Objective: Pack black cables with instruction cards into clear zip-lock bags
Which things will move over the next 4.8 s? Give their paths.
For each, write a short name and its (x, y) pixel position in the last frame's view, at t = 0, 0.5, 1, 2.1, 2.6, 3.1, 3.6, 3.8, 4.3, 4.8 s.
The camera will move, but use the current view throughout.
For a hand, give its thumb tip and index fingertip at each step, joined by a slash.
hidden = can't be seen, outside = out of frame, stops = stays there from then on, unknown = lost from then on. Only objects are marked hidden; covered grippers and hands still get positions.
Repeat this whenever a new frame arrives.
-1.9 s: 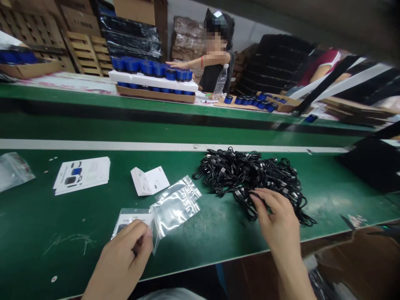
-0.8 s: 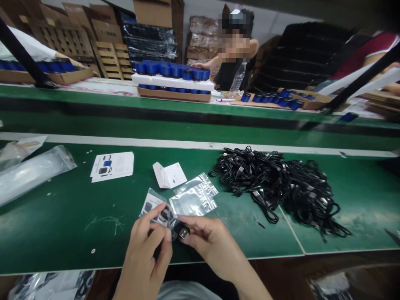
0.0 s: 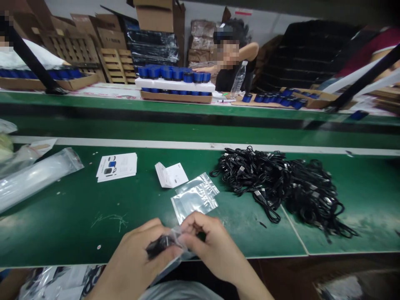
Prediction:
clear zip-lock bag with instruction card: (168, 248) (170, 243) (178, 247) (178, 246) (174, 244) (176, 256) (177, 260) (176, 260) outside hidden
coiled black cable: (160, 245) (166, 245) (175, 248) (175, 248) (173, 249) (173, 260) (175, 264) (175, 265) outside hidden
clear zip-lock bag: (193, 203) (193, 203) (193, 203) (193, 203) (193, 203) (193, 203) (193, 203) (193, 203) (193, 203) (202, 211)
left hand: (178, 242)/(165, 254) (164, 223)/(170, 226) (162, 225)/(163, 235) (176, 239)/(182, 244) (170, 226)/(173, 234) (168, 235)/(170, 246) (172, 236)/(174, 246) (170, 236)/(173, 244) (104, 279)/(107, 292) outside/(51, 283)
right hand: (183, 236)/(182, 237) (188, 226)/(186, 233) (190, 225)/(190, 239) (186, 238)/(183, 252) (184, 223)/(184, 234) (182, 234)/(180, 244) (182, 236)/(181, 250) (182, 235)/(180, 246) (198, 203)/(203, 192) (211, 201)/(211, 200)

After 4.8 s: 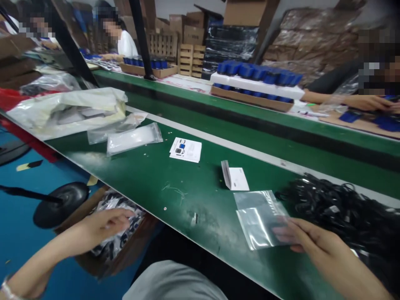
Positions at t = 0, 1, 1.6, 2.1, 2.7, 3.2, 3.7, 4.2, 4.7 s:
clear zip-lock bag: (264, 227) (224, 207) (228, 206) (224, 205) (225, 210) (202, 205) (208, 201) (203, 182) (200, 178)
folded white instruction card: hidden hidden hidden hidden hidden (231, 174) (230, 174) (229, 219) (210, 229)
left hand: (124, 221)/(132, 212) (239, 235)/(237, 230) (234, 224)/(233, 232) (235, 226)/(231, 237) (217, 224)/(216, 240) (196, 207)/(188, 223) (205, 203)/(199, 218) (204, 187)/(203, 199) (198, 190)/(199, 201)
right hand: (283, 223)/(273, 220) (241, 234)/(256, 233) (242, 230)/(236, 218) (243, 236)/(228, 220) (247, 228)/(244, 246) (224, 161)/(229, 161) (224, 164)/(227, 163) (241, 220)/(235, 231) (203, 242)/(208, 228)

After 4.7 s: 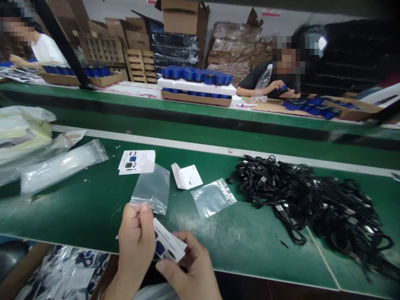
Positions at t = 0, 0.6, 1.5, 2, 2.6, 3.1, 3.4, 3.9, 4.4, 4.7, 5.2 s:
clear zip-lock bag: (152, 191) (164, 197) (168, 228) (176, 216) (177, 214) (177, 213) (179, 212) (183, 224) (185, 220) (182, 218) (181, 230)
folded white instruction card: (167, 242) (178, 248) (172, 232) (175, 215) (175, 212) (175, 210) (176, 209) (179, 222) (181, 217) (177, 216) (179, 230)
coiled black cable: (291, 226) (291, 226) (291, 226) (289, 215) (208, 233) (203, 230) (199, 234) (190, 227) (191, 223) (190, 222) (187, 232)
left hand: (145, 206)/(148, 218) (162, 224)/(162, 232) (186, 250)/(190, 256) (190, 224)/(185, 239) (186, 222)/(184, 235) (188, 232)/(190, 235) (187, 235)/(191, 238) (190, 239)/(192, 248) (186, 233)/(190, 240) (189, 233)/(193, 242) (191, 243)/(193, 234)
right hand: (158, 261)/(166, 241) (194, 245)/(184, 253) (184, 235)/(176, 237) (288, 219)/(289, 210) (207, 234)/(207, 233) (204, 235)/(201, 233) (206, 255)/(191, 236) (210, 236)/(204, 234) (208, 237)/(203, 238) (205, 233)/(201, 230) (197, 235)/(190, 240)

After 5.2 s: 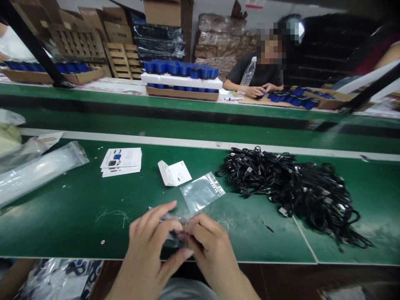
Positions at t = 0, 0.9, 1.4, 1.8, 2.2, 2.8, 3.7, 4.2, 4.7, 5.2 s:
clear zip-lock bag: (169, 227) (183, 238) (184, 243) (182, 252) (183, 253) (179, 245) hidden hidden hidden hidden
folded white instruction card: (166, 227) (182, 242) (183, 246) (181, 264) (183, 265) (180, 251) hidden hidden hidden hidden
coiled black cable: (175, 229) (180, 238) (181, 240) (179, 244) (182, 255) (178, 246) hidden hidden hidden hidden
clear zip-lock bag: (202, 193) (202, 193) (202, 193) (202, 193) (202, 193) (202, 193) (202, 193) (198, 199) (191, 208) (170, 248)
left hand: (180, 239)/(181, 230) (170, 220)/(172, 225) (173, 222)/(174, 234) (168, 220)/(168, 223) (184, 226)/(192, 237) (180, 230)/(180, 248) unknown
right hand: (185, 230)/(179, 237) (199, 224)/(198, 233) (198, 222)/(197, 232) (184, 227)/(185, 239) (188, 227)/(185, 238) (188, 232)/(188, 245) (200, 201)/(202, 193) (215, 195)/(218, 198) (210, 196)/(208, 200) (196, 235)/(190, 234)

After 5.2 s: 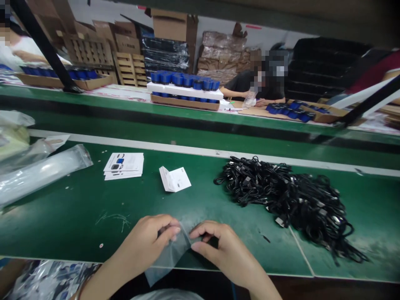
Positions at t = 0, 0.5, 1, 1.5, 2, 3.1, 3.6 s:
clear zip-lock bag: (168, 254) (172, 228) (159, 215) (161, 222) (158, 224) (145, 197) (142, 193)
folded white instruction card: hidden hidden hidden hidden hidden (186, 199) (161, 234)
left hand: (176, 226)/(179, 238) (179, 225)/(169, 218) (172, 231)/(169, 250) (160, 228)/(155, 251) (161, 230)/(155, 250) (146, 201)/(153, 214) (139, 201)/(142, 218)
right hand: (194, 241)/(188, 241) (189, 232)/(186, 231) (183, 234)/(178, 233) (183, 209)/(183, 213) (172, 185)/(172, 155) (186, 188)/(185, 196) (156, 247)/(163, 233)

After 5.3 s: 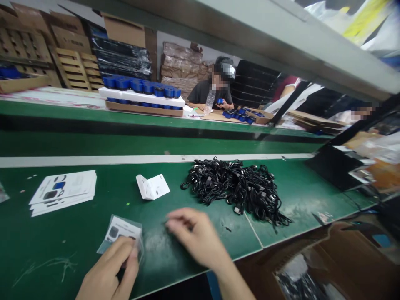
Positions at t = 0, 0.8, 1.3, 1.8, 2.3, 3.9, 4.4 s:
clear zip-lock bag: (122, 238) (123, 234) (116, 255) (121, 259) (120, 255) (167, 270) (153, 270)
folded white instruction card: (121, 236) (121, 232) (113, 253) (117, 258) (116, 253) (166, 274) (152, 275)
coiled black cable: hidden (153, 251) (145, 257) (146, 261) (146, 264) (164, 276) (148, 275)
left hand: (137, 248)/(137, 254) (138, 239)/(133, 260) (133, 269)/(140, 276) (144, 284)/(145, 289) (136, 287)/(143, 292) (158, 264)/(159, 248) (146, 242)/(150, 250)
right hand: (176, 220)/(170, 216) (144, 256)/(134, 266) (142, 270)/(139, 284) unknown

